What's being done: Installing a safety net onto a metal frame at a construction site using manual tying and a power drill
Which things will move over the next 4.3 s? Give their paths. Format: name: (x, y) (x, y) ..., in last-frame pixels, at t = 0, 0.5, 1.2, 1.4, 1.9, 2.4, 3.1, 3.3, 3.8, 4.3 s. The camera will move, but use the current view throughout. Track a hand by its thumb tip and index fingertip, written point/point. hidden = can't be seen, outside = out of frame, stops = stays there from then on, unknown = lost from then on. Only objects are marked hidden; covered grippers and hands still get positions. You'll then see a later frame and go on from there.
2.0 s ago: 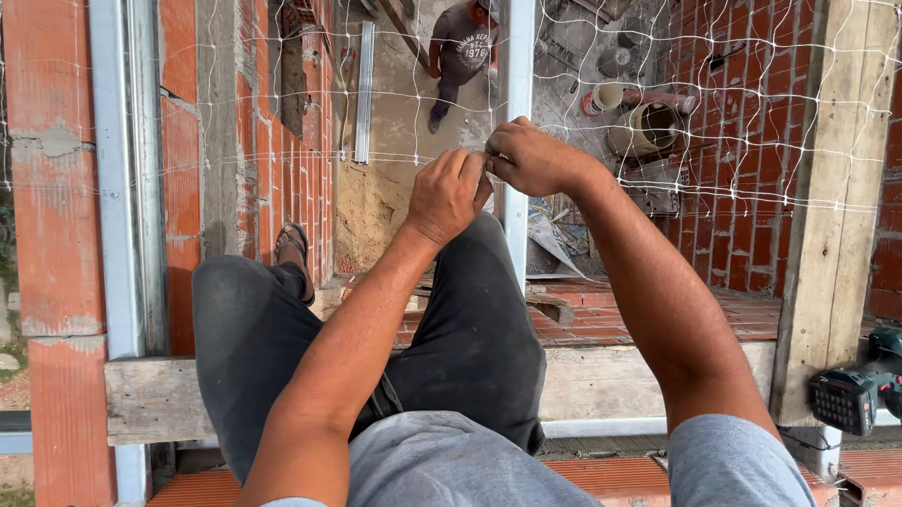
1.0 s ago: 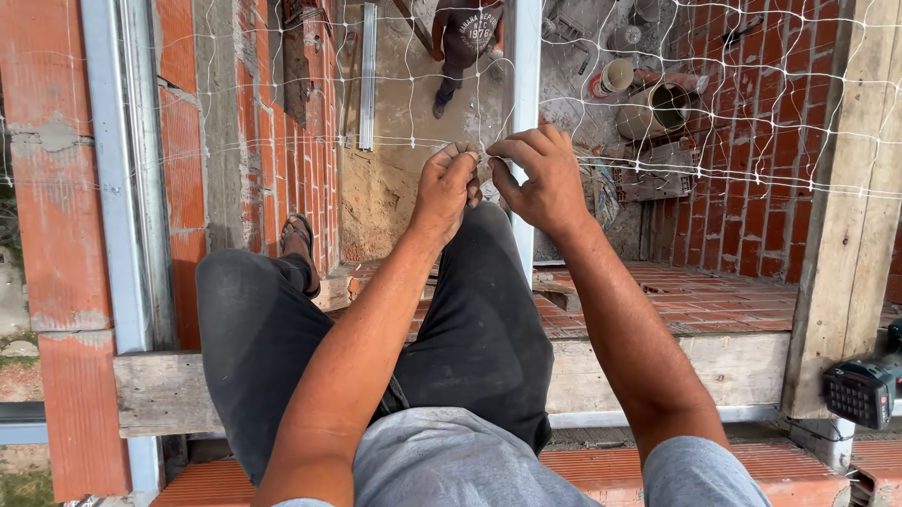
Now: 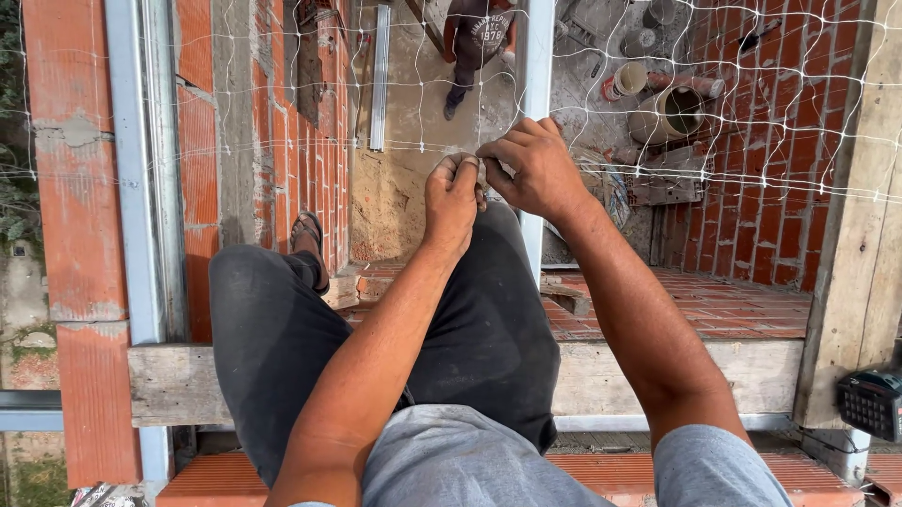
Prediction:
left hand: (473, 159)/(479, 166) (471, 163)/(477, 168) (473, 164)/(482, 166) (473, 164)/(483, 165) (471, 167)/(480, 168) (471, 168)/(475, 171) (476, 174)/(481, 177) (478, 179)/(482, 184) (481, 169)/(490, 182) (516, 163)/(512, 175)
right hand: (485, 162)/(484, 159) (484, 166)/(482, 161) (485, 165)/(480, 162) (487, 165)/(482, 162) (482, 172)/(480, 166) (481, 166)/(487, 163) (497, 184)/(495, 192) (481, 175)/(483, 180) (500, 175)/(503, 186) (506, 178)/(508, 189)

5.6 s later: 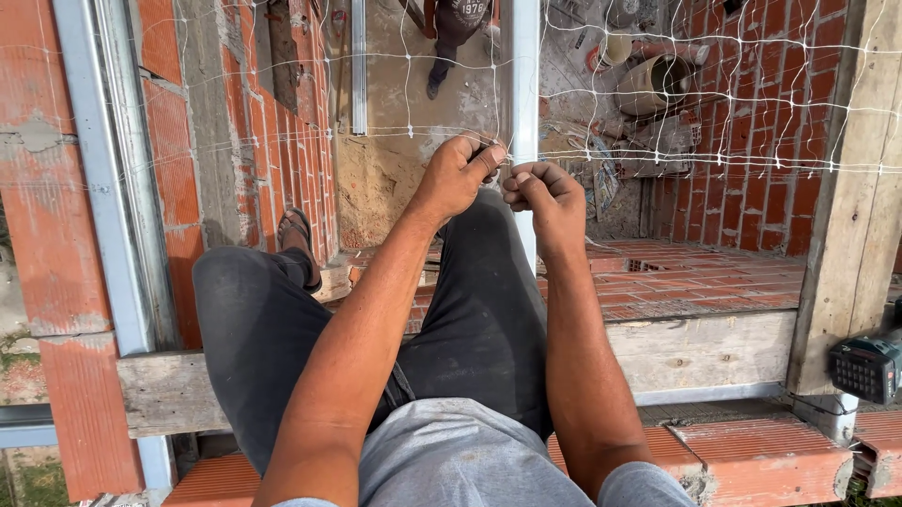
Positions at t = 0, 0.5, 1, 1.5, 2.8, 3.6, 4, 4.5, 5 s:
white mesh safety net: (490, 70) (486, 71) (484, 66) (486, 64) (388, 40) (477, 71) (485, 72) (485, 61) (482, 61)
left hand: (502, 146)/(499, 160) (499, 147)/(494, 161) (487, 154)/(488, 157) (486, 154)/(485, 150) (500, 131)/(511, 111) (483, 143)/(494, 131) (484, 146)/(490, 117) (521, 145)/(514, 125) (505, 147)/(505, 134)
right hand: (520, 176)/(516, 172) (508, 161)/(508, 161) (511, 150)/(513, 153) (513, 144)/(514, 149) (532, 127)/(532, 112) (518, 169)/(507, 125) (504, 155)/(503, 149) (523, 133)/(525, 143) (510, 137)/(512, 142)

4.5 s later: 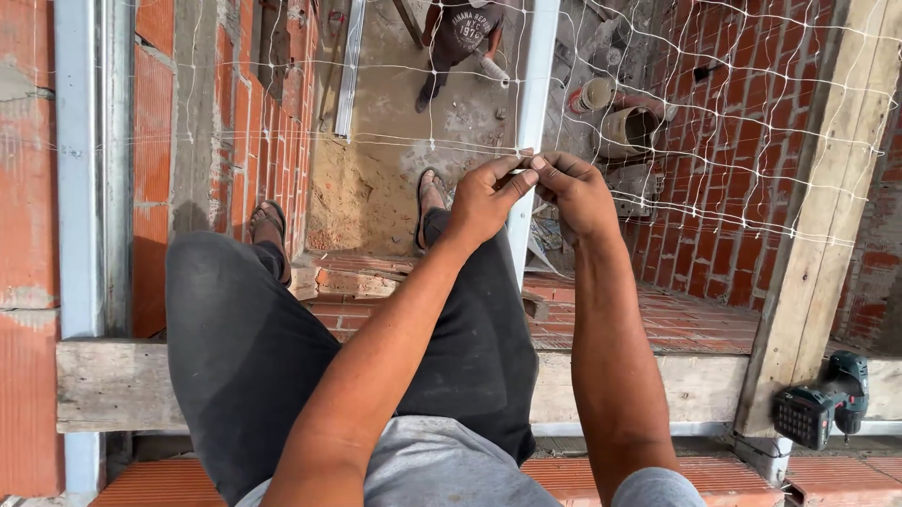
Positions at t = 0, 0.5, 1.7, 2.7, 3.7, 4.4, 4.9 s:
left hand: (533, 166)/(526, 146) (514, 167)/(515, 154) (509, 158)/(499, 167) (515, 156)/(505, 170) (508, 161)/(506, 170) (500, 156)/(498, 169) (501, 163)/(495, 179)
right hand: (533, 156)/(533, 165) (523, 158)/(523, 163) (538, 162)/(538, 151) (525, 156)/(552, 121) (528, 165)/(557, 107) (499, 182)/(494, 176) (517, 180)/(519, 179)

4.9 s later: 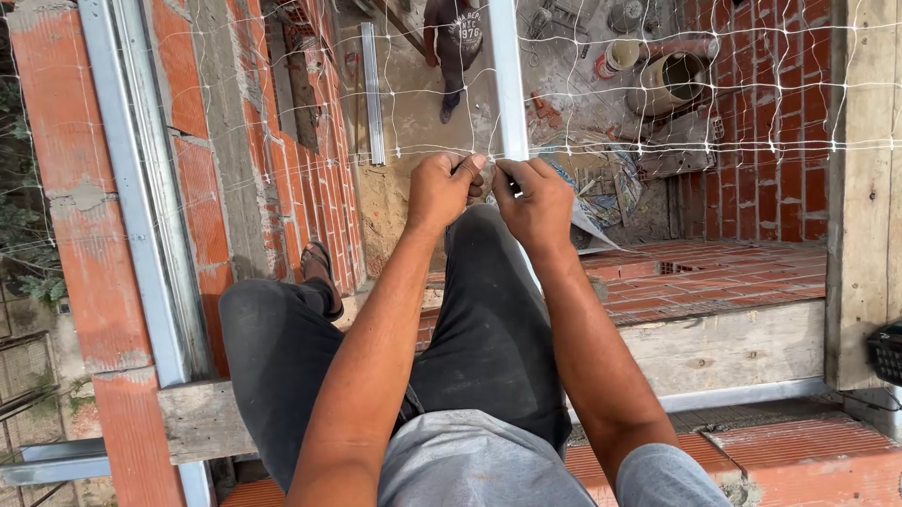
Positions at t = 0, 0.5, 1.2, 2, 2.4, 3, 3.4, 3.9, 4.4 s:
left hand: (482, 157)/(481, 174) (474, 163)/(475, 170) (470, 175)/(468, 171) (480, 169)/(483, 161) (491, 166)/(489, 161) (485, 172)/(493, 166) (477, 165)/(484, 162) (475, 158)/(478, 154) (486, 163)/(489, 158)
right hand: (498, 170)/(498, 168) (492, 152)/(491, 149) (485, 160)/(491, 155) (494, 149)/(499, 152) (503, 155)/(505, 163) (492, 157)/(493, 150) (494, 189)/(498, 172) (496, 167)/(492, 172) (500, 172)/(504, 169)

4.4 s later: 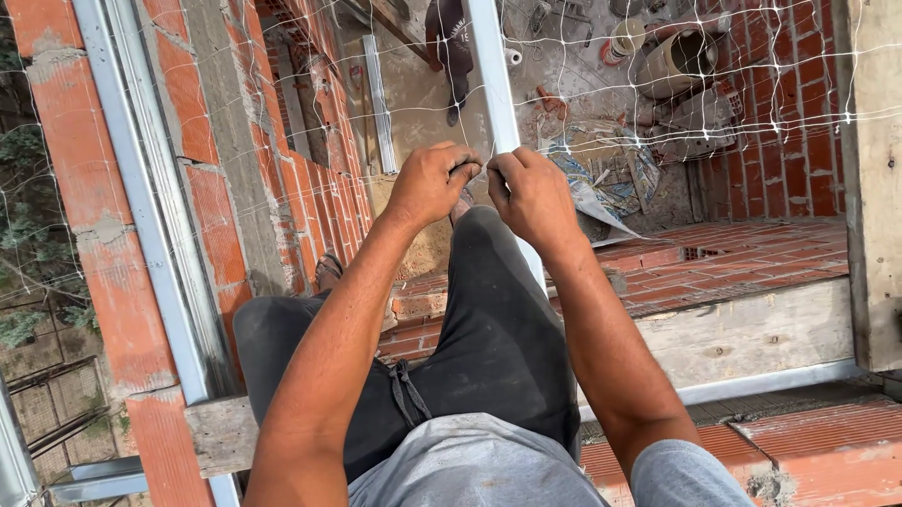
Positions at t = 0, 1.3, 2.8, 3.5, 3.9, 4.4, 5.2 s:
white mesh safety net: (459, 85) (466, 80) (465, 73) (453, 72) (454, 80) (450, 73) (405, 49)
left hand: (476, 166)/(479, 161) (462, 162)/(462, 168) (456, 157)/(459, 152) (446, 158)/(440, 167) (465, 156)/(464, 159) (473, 152)/(478, 146) (472, 132)/(477, 123)
right hand: (490, 173)/(495, 170) (521, 135)/(523, 132) (483, 156)/(491, 159) (470, 172)/(476, 171) (468, 180)/(475, 178) (482, 150)/(485, 161) (464, 144)/(478, 156)

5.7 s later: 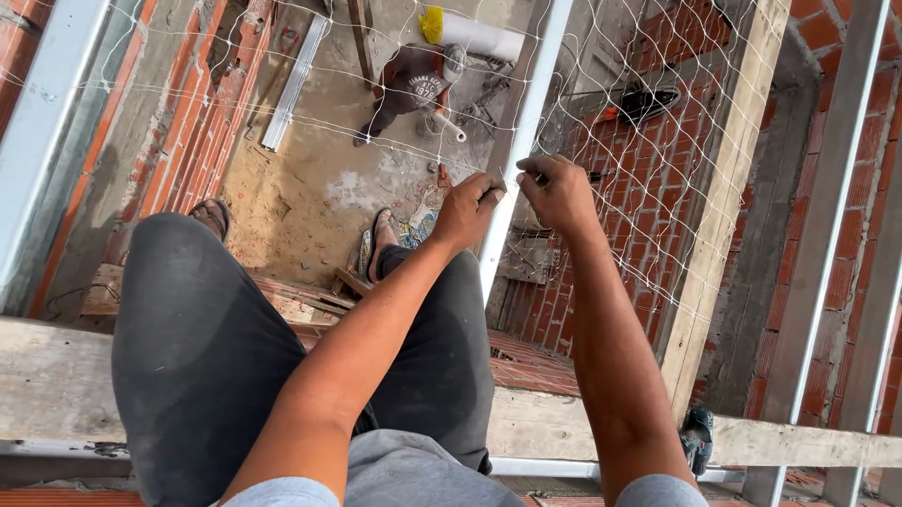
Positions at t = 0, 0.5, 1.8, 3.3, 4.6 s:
white mesh safety net: (510, 99) (506, 96) (514, 146) (510, 155) (495, 163)
left hand: (501, 191)/(506, 190) (495, 183)/(497, 182) (464, 201)/(460, 181) (482, 217)/(481, 214) (472, 233)/(470, 225)
right hand: (522, 178)/(520, 167) (511, 175)/(508, 168) (531, 224)/(527, 216) (506, 235)/(520, 210) (478, 241)/(478, 242)

